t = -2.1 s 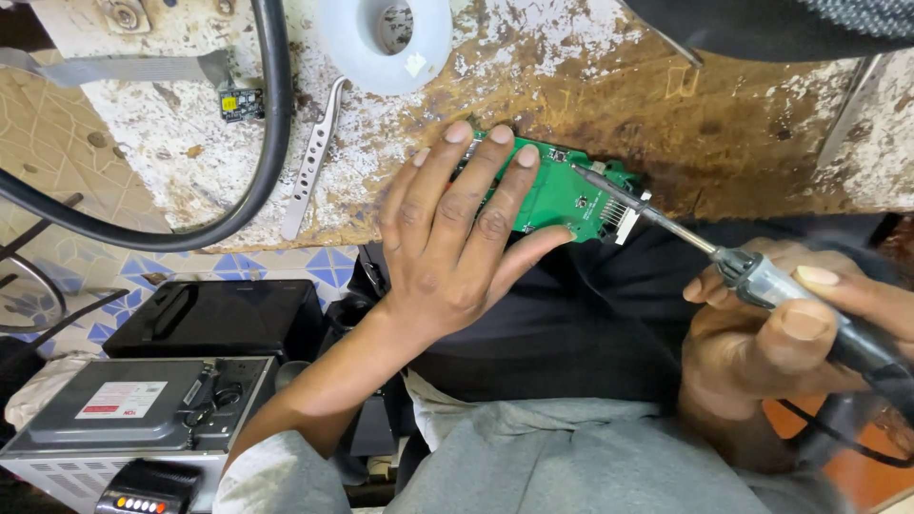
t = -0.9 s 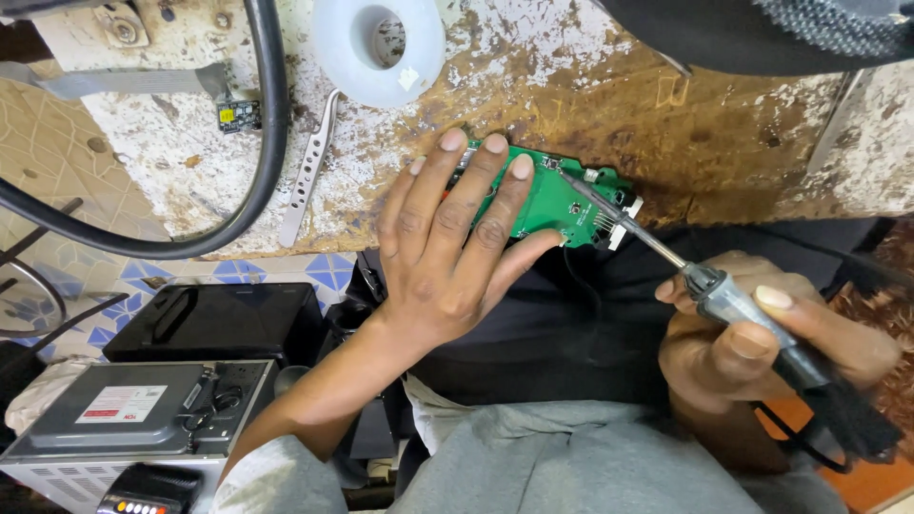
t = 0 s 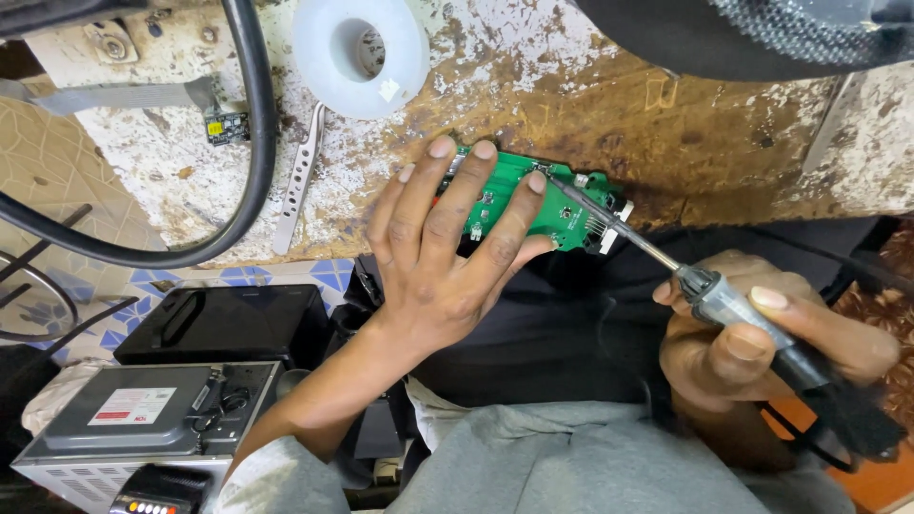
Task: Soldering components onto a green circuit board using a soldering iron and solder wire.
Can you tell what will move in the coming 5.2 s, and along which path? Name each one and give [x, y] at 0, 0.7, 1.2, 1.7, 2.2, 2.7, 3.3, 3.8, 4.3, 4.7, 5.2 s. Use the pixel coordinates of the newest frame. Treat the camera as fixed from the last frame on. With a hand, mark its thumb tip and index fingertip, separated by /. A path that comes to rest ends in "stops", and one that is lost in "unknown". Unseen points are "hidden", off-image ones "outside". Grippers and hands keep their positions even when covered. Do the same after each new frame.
right hand: [740, 339]/[776, 302] [748, 326]/[787, 294] [779, 344]/[759, 295] [735, 392]/[738, 349] [728, 368]/[739, 344] [734, 356]/[733, 322] [728, 352]/[737, 329] [750, 363]/[739, 334] [746, 361]/[734, 326] [758, 356]/[748, 321] [779, 352]/[773, 317]

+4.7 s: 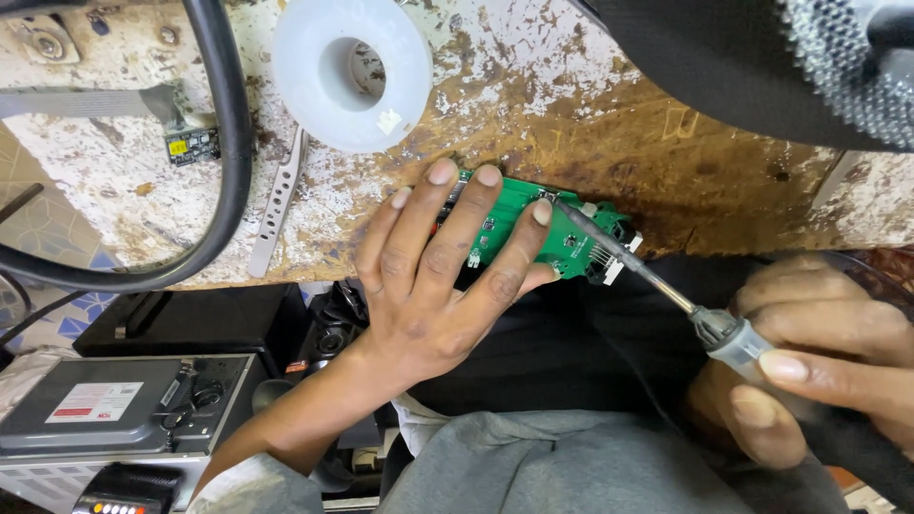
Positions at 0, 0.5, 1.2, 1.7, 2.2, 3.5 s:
right hand: [758, 397]/[745, 356] [780, 397]/[773, 357] outside/[833, 334] outside/[869, 284] [852, 323]/[840, 284] [868, 338]/[838, 295]

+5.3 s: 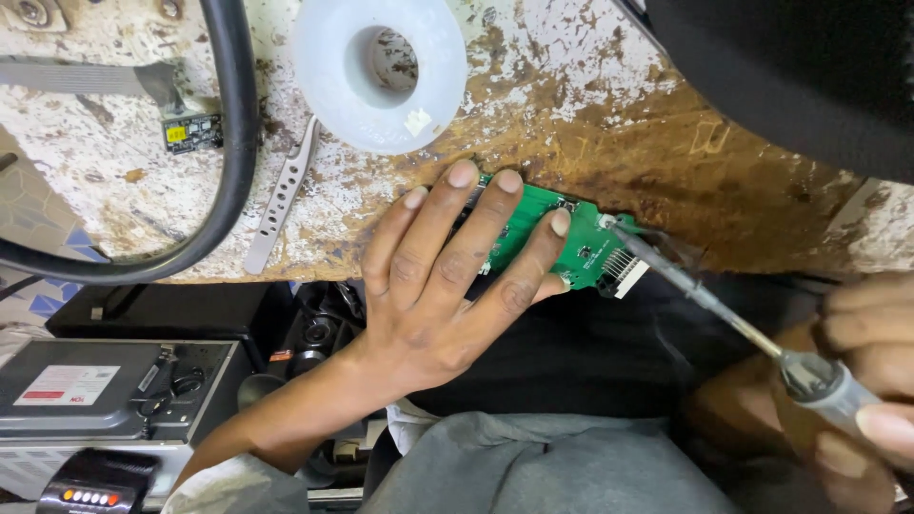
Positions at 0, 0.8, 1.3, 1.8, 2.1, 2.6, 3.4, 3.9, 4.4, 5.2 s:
left hand: [573, 277]/[562, 216] [556, 232]/[560, 220] [551, 236]/[560, 218] [552, 231]/[560, 219] [553, 232]/[561, 221] [552, 236]/[558, 220] [548, 274]/[559, 219] [551, 279]/[557, 222] [558, 273]/[556, 217] [557, 275]/[535, 225]
right hand: [863, 427]/[848, 400] [788, 447]/[804, 428] [791, 457]/[805, 418] [799, 421]/[821, 426] [811, 412]/[807, 417] [796, 408]/[799, 410] [719, 448]/[739, 419] [720, 462]/[735, 435] [886, 362]/[842, 366] [883, 382]/[881, 397]

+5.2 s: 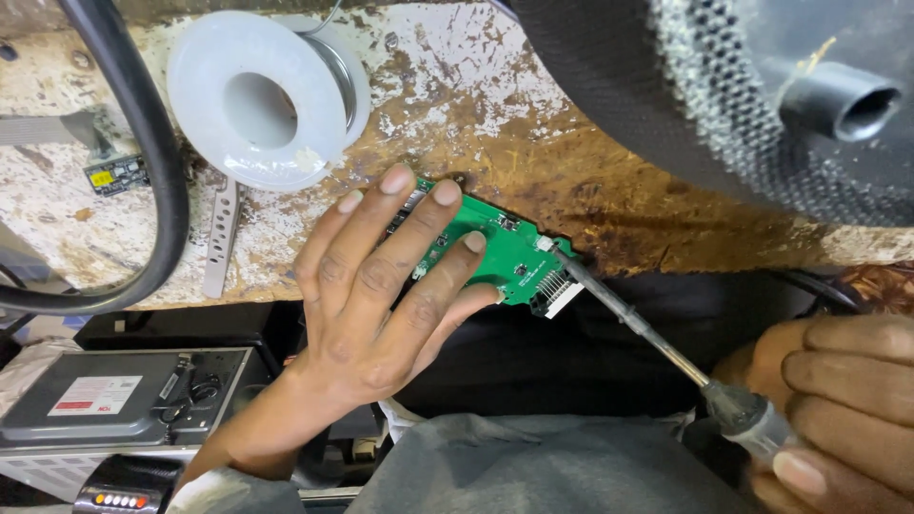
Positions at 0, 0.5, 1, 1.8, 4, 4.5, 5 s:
left hand: [503, 291]/[477, 241] [502, 282]/[503, 243] [496, 288]/[497, 255] [490, 286]/[489, 257] [496, 301]/[496, 250] [499, 295]/[499, 247] [493, 253]/[510, 234]
right hand: [882, 382]/[881, 397] [884, 399]/[861, 401] [738, 476]/[739, 439] [709, 489]/[726, 451] [779, 482]/[779, 435] [862, 364]/[814, 360] outside/[796, 443]

